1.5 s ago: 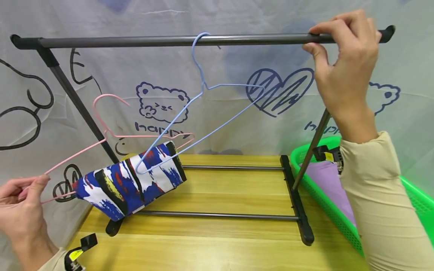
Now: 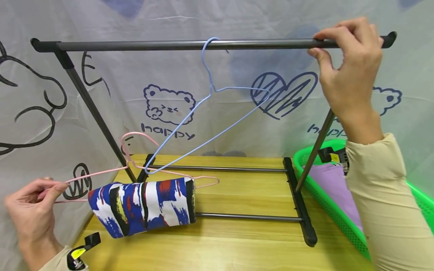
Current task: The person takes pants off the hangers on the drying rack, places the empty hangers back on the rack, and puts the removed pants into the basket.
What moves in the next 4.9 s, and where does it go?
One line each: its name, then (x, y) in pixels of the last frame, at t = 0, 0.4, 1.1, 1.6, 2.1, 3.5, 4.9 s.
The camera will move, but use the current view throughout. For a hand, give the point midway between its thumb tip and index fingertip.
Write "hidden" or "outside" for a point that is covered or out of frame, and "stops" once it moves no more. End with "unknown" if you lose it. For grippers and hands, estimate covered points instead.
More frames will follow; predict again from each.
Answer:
pink wire hanger: (131, 175) (132, 180) (145, 190) (162, 192) (180, 183) (218, 158) (237, 154)
blue, white and red patterned pants: (142, 206) (143, 213) (150, 221) (164, 221) (180, 216) (220, 193) (232, 189)
left hand: (71, 180) (72, 183) (79, 184) (91, 182) (106, 177) (151, 169) (175, 168)
right hand: (308, 42) (309, 41) (311, 44) (313, 60) (310, 91) (300, 150) (256, 171)

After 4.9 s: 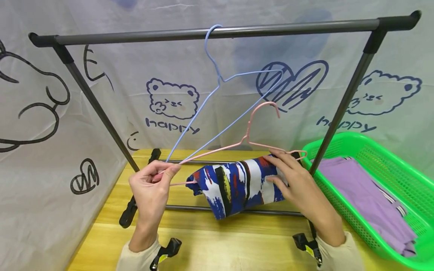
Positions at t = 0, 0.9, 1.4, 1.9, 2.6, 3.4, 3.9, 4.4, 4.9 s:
pink wire hanger: (242, 149) (243, 149) (245, 150) (249, 151) (240, 137) (241, 129) (239, 109) (247, 93) (246, 99)
blue, white and red patterned pants: (237, 185) (237, 184) (237, 183) (238, 178) (261, 174) (275, 189) (272, 189) stops
left hand: (178, 164) (179, 163) (186, 165) (193, 166) (187, 161) (187, 164) (195, 156) (209, 140) (208, 140)
right hand: (262, 167) (264, 169) (264, 168) (264, 165) (303, 163) (308, 169) (304, 168) stops

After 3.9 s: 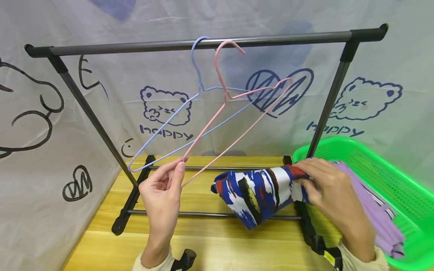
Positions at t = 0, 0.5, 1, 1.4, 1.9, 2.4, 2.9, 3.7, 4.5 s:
pink wire hanger: (229, 114) (236, 99) (236, 104) stops
blue, white and red patterned pants: (262, 192) (261, 193) (262, 192) (259, 191) (260, 191) (259, 190) (260, 189) (259, 194) (261, 208)
left hand: (185, 160) (198, 145) (198, 145) (193, 146) (186, 150) (232, 168) (252, 186) (240, 189) (241, 195)
right hand: (291, 171) (290, 172) (290, 171) (289, 170) (289, 171) (289, 170) (288, 171) (276, 174) (271, 193)

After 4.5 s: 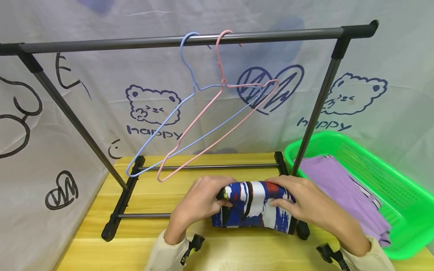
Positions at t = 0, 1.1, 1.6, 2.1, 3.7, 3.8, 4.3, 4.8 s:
blue, white and red patterned pants: (254, 205) (340, 191) (382, 181) (378, 183) (350, 189) (349, 189) (351, 190) (351, 192)
left hand: (233, 193) (309, 172) (349, 165) (349, 165) unknown
right hand: (263, 190) (356, 188) unknown

